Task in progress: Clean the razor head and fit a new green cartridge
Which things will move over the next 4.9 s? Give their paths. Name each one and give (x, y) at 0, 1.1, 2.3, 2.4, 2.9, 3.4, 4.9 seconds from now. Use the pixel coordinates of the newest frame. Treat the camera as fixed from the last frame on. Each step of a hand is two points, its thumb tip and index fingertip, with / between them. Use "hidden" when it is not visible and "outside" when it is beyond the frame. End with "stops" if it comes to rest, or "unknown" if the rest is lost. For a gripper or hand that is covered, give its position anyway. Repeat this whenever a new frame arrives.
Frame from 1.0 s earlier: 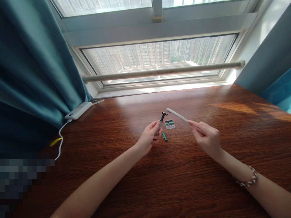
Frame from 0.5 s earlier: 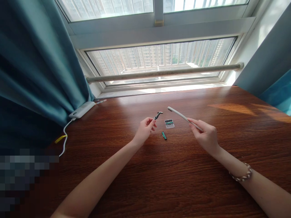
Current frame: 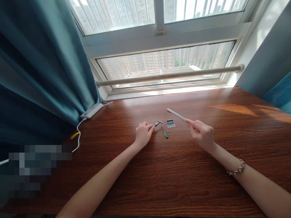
white toothbrush: (184, 119) (184, 120) (178, 125) (178, 124) (177, 126) (180, 122) (179, 122)
green and black razor cartridge: (165, 134) (166, 134) (159, 120) stops
left hand: (154, 127)/(154, 128) (170, 139)/(167, 133) (162, 126)/(155, 109) stops
right hand: (190, 126)/(186, 120) (190, 126)/(186, 120) (189, 130)/(183, 125) stops

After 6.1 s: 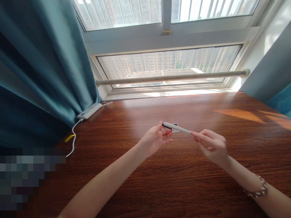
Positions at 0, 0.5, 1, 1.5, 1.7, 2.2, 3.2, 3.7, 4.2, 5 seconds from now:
white toothbrush: (185, 131) (188, 128) (188, 127) (185, 130) (185, 131) (184, 131) (186, 129) (189, 126) (185, 132) (186, 130)
green and black razor cartridge: (166, 127) (166, 125) (164, 124) (162, 122) (161, 121) (162, 122) (163, 122) (167, 124) stops
left hand: (161, 121)/(168, 128) (161, 122)/(166, 128) (159, 121)/(165, 126) (157, 120)/(165, 122) (157, 120)/(164, 120) (159, 121)/(164, 119) (160, 122)/(165, 120) (165, 125)/(163, 120) (168, 132)/(159, 116) (166, 130)/(156, 112)

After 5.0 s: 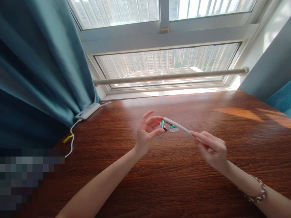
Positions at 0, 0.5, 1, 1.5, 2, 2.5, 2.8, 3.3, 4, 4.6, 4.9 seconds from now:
white toothbrush: (185, 129) (185, 129) (182, 132) (183, 130) (185, 126) (180, 132) (182, 131) (180, 133) (180, 134) (178, 137) (179, 136)
left hand: (164, 130)/(154, 111) (164, 129)/(153, 110) (164, 129)/(154, 109) (165, 130)/(154, 110) (158, 121)/(157, 113) (156, 118)/(163, 120) (158, 119)/(163, 122) (159, 121)/(164, 123) (159, 128)/(164, 127) (158, 127)/(161, 125) (158, 127)/(161, 125)
right hand: (196, 142)/(191, 133) (196, 142)/(191, 134) (195, 142)/(189, 134) (196, 141)/(190, 132) (195, 139)/(190, 131) (193, 142)/(187, 134) (194, 141)/(188, 133) (192, 143)/(186, 135) (190, 143)/(183, 135) (188, 145)/(181, 137) (188, 145)/(181, 137)

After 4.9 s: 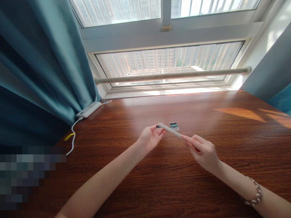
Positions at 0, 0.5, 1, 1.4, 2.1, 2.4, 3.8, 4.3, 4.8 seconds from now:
gray and black razor handle: (157, 132) (157, 132) (157, 132) (157, 132) (157, 132) (157, 132) (155, 127) stops
white toothbrush: (180, 136) (186, 127) (191, 126) stops
green and black razor cartridge: (160, 127) (160, 125) (164, 126) (175, 137) (180, 150) (181, 146) (178, 126) (174, 127) (173, 127)
left hand: (159, 126)/(162, 124) (158, 125)/(161, 123) (161, 123)/(161, 125) (174, 135)/(172, 131) (182, 157)/(181, 131) (176, 139)/(176, 130) (158, 127)/(157, 128) stops
right hand: (189, 144)/(182, 136) (193, 136)/(190, 128) (199, 134)/(197, 127) (187, 142)/(181, 137) (184, 155)/(178, 152) (184, 150)/(180, 146) (178, 128)/(177, 126) (175, 129)/(173, 128) (175, 129)/(173, 128)

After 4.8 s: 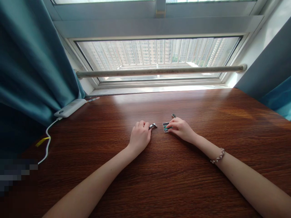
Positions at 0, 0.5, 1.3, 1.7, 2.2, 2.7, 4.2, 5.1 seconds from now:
gray and black razor handle: (147, 128) (142, 132) stops
green and black razor cartridge: (167, 129) (168, 129) (168, 130) (167, 130) (167, 130) (167, 130) (170, 139) (170, 139)
green and black razor cartridge: (166, 124) (166, 124) (166, 124) (166, 124) (166, 124) (166, 124) (166, 132) (168, 128)
clear plastic cartridge case: (167, 127) (167, 127) (167, 127) (167, 127) (167, 127) (167, 127) (168, 136) (169, 136)
left hand: (151, 129)/(150, 127) (162, 140)/(167, 130) (163, 142)/(167, 132) (163, 143)/(167, 132) (163, 143)/(166, 131) (165, 144)/(167, 132) (169, 145)/(166, 129) (166, 143)/(166, 127)
right hand: (169, 130)/(167, 129) (169, 131)/(167, 129) (172, 131)/(170, 131) (171, 131)/(169, 131) (171, 131)/(170, 132) (171, 130)/(172, 133) (168, 130)/(168, 133) (168, 127)/(170, 128)

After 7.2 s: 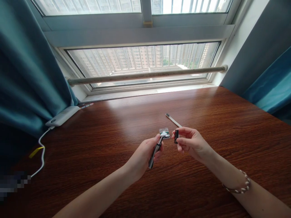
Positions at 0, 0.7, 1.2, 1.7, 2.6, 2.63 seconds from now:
green and black razor cartridge: (176, 136) (176, 139) (173, 132) (170, 140) (171, 153) (171, 154)
left hand: (160, 135)/(164, 149) (163, 139)/(165, 151) (160, 138)/(165, 151) (167, 144)/(167, 145) (169, 152)/(171, 152) (169, 152)/(171, 153)
right hand: (177, 141)/(174, 133) (178, 140)/(174, 136) (176, 136)/(173, 131) (172, 147)/(167, 136) (176, 167)/(164, 145) (176, 168)/(164, 145)

